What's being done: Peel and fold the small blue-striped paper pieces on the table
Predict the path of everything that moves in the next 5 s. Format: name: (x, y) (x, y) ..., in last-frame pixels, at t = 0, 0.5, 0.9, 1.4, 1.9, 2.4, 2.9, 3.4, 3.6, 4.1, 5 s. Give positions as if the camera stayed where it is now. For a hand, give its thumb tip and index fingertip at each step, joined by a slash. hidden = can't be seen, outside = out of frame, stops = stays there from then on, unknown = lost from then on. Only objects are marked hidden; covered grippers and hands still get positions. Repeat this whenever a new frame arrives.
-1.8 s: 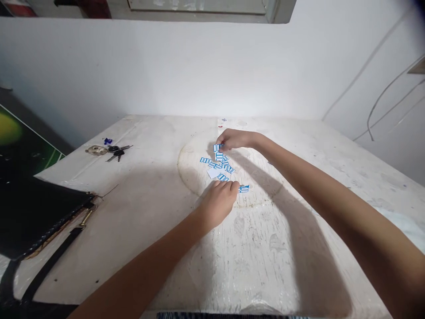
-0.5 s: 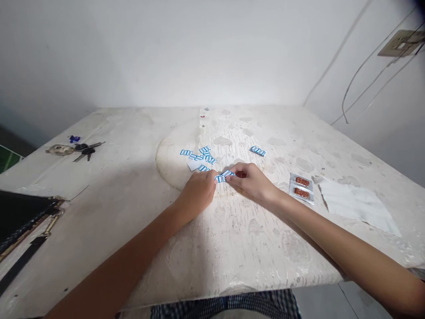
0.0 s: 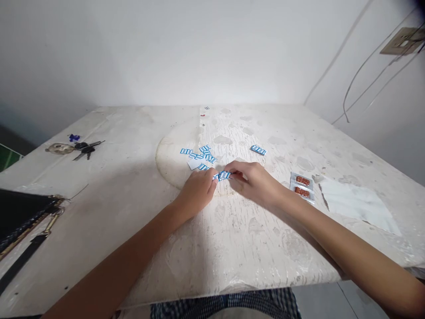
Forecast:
blue-striped paper piece: hidden hidden hidden hidden (192, 157) (210, 166) (225, 172) (223, 181) (222, 180) hidden hidden
left hand: (216, 179)/(217, 179) (216, 181)/(217, 182) (214, 179)/(217, 178) (216, 179)/(215, 184) (214, 181)/(214, 187) (215, 181)/(216, 181) (215, 182)/(214, 185) (216, 180)/(216, 184) (215, 180)/(216, 183) (212, 184)/(216, 185) (210, 186)/(216, 183)
right hand: (236, 178)/(223, 174) (229, 178)/(218, 176) (227, 178)/(217, 171) (229, 180)/(218, 172) (202, 160)/(194, 163) (220, 162)/(215, 164) (236, 169)/(233, 172) (242, 204)/(240, 213) (235, 199)/(238, 212) (228, 193)/(223, 196) (227, 179)/(226, 179)

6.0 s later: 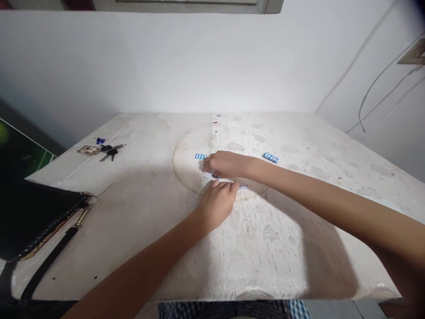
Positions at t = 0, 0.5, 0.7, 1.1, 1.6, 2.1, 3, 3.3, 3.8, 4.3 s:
blue-striped paper piece: hidden (236, 164) (243, 183) hidden hidden hidden hidden hidden hidden hidden
left hand: (225, 193)/(231, 198) (233, 188)/(233, 186) (234, 191)/(234, 186) (236, 188)/(235, 189) (233, 188)/(233, 190) stops
right hand: (215, 170)/(210, 176) (240, 164)/(237, 165) (248, 179)/(245, 181) (245, 182)/(239, 184) (237, 171)/(231, 162) (221, 173)/(208, 164) (244, 186)/(242, 186) (238, 166)/(235, 163) (223, 166)/(221, 162) (224, 164)/(229, 167)

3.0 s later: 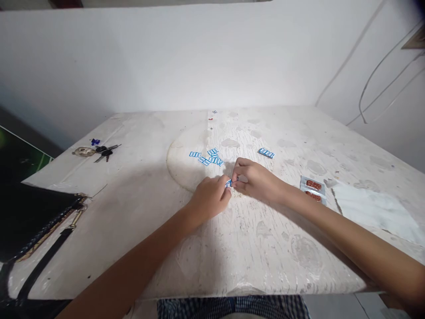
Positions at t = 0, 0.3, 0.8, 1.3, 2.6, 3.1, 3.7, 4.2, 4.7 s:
blue-striped paper piece: (216, 160) (216, 160) (213, 160) (214, 158) (238, 155) (230, 183) hidden hidden hidden
blue-striped paper piece: hidden hidden hidden hidden (241, 163) (248, 171) (256, 180) (245, 178) (234, 180)
right hand: (237, 184)/(234, 184) (231, 164)/(228, 161) (217, 165)/(215, 160) (218, 162)/(223, 165) (237, 158)/(236, 158) (239, 184)/(237, 188) (251, 176)/(242, 173) (254, 182)/(238, 168) (245, 180)/(230, 172)

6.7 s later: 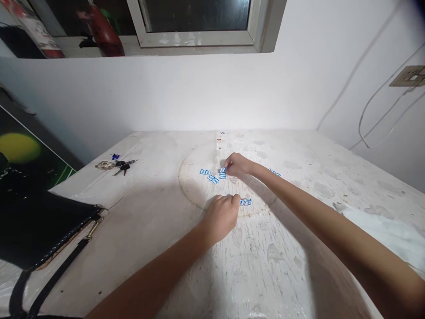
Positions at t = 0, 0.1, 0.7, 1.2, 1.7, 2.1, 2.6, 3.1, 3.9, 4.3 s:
blue-striped paper piece: (224, 169) (226, 169) (244, 199) hidden hidden hidden hidden hidden hidden hidden
blue-striped paper piece: (223, 175) (223, 175) (223, 175) (223, 175) (224, 174) (223, 177) (249, 188) (241, 202) hidden hidden
right hand: (229, 171)/(226, 172) (231, 171)/(228, 172) (254, 204)/(251, 205) (251, 202)/(242, 195) (228, 175)/(223, 173) (227, 172)/(223, 174) (252, 184)/(255, 188) (250, 197)/(248, 203) (250, 204)/(245, 195) (246, 203)/(245, 200)

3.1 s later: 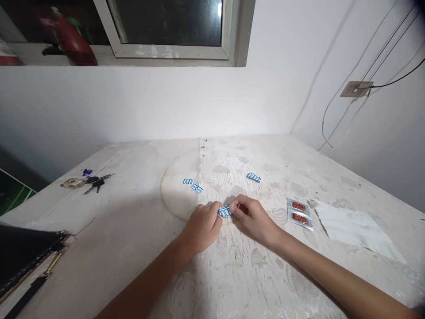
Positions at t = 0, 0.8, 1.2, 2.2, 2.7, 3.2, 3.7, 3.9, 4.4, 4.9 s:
blue-striped paper piece: (197, 188) (197, 188) (197, 188) (194, 186) (232, 201) (226, 210) hidden hidden hidden hidden
blue-striped paper piece: (189, 182) (189, 182) (189, 182) (189, 182) (189, 182) (189, 182) (189, 182) (187, 181) (183, 184) (227, 203)
left hand: (215, 215)/(223, 215) (219, 211)/(223, 212) (221, 211)/(224, 215) (220, 212)/(221, 218) (221, 212)/(223, 212) (224, 216)/(223, 216) (221, 211)/(222, 216) stops
right hand: (232, 206)/(231, 212) (233, 213)/(228, 204) (229, 212)/(229, 209) (195, 191)/(195, 190) (239, 199)/(234, 204) (239, 209)/(235, 213) (205, 185)/(202, 186) (191, 185)/(190, 181) (190, 186)/(187, 184) (235, 199)/(230, 204)

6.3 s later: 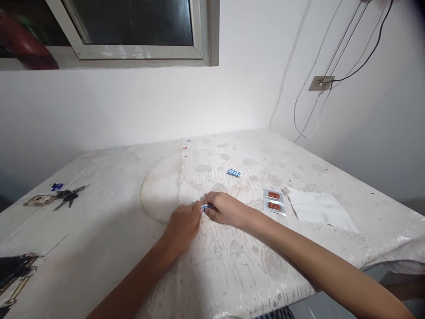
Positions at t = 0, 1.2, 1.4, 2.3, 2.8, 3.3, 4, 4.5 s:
stack of blue-striped paper pieces: (206, 207) (171, 210) (170, 207) (163, 188) hidden hidden hidden hidden
stack of blue-striped paper pieces: (234, 173) (233, 172) (232, 172) (232, 160) (189, 126) hidden hidden hidden
left hand: (200, 210)/(200, 217) (179, 199)/(173, 203) (178, 199)/(172, 202) (169, 176)/(171, 169) (166, 108)/(164, 81) (190, 202)/(185, 178) (181, 183)/(183, 177) (185, 172)/(185, 156)
right hand: (212, 209)/(205, 210) (236, 176)/(232, 170) (236, 177)/(232, 170) (228, 152)/(230, 152) (181, 111)/(175, 101) unknown

